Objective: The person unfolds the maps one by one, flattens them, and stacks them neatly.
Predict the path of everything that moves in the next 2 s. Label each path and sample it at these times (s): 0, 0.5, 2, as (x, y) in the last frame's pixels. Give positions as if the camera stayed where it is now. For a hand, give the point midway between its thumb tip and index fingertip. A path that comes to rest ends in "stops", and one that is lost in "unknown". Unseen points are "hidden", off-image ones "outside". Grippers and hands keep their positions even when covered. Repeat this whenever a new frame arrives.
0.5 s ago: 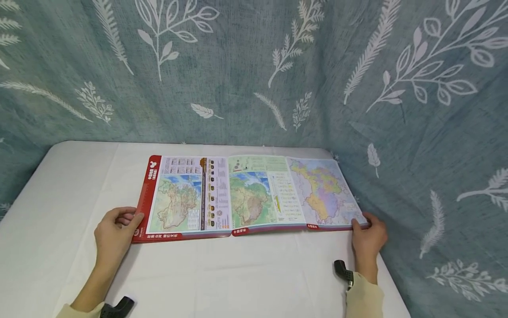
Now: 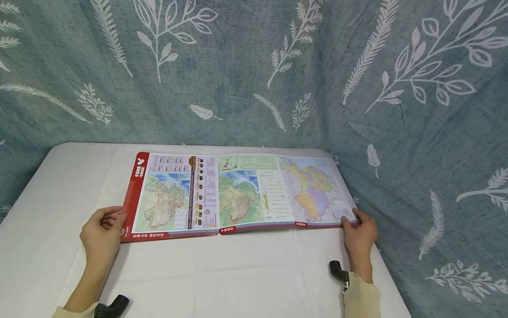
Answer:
unfolded three-panel map: (240, 194) (228, 194) (214, 194)
left hand: (133, 208) (116, 207) (104, 210)
right hand: (352, 212) (342, 211) (327, 208)

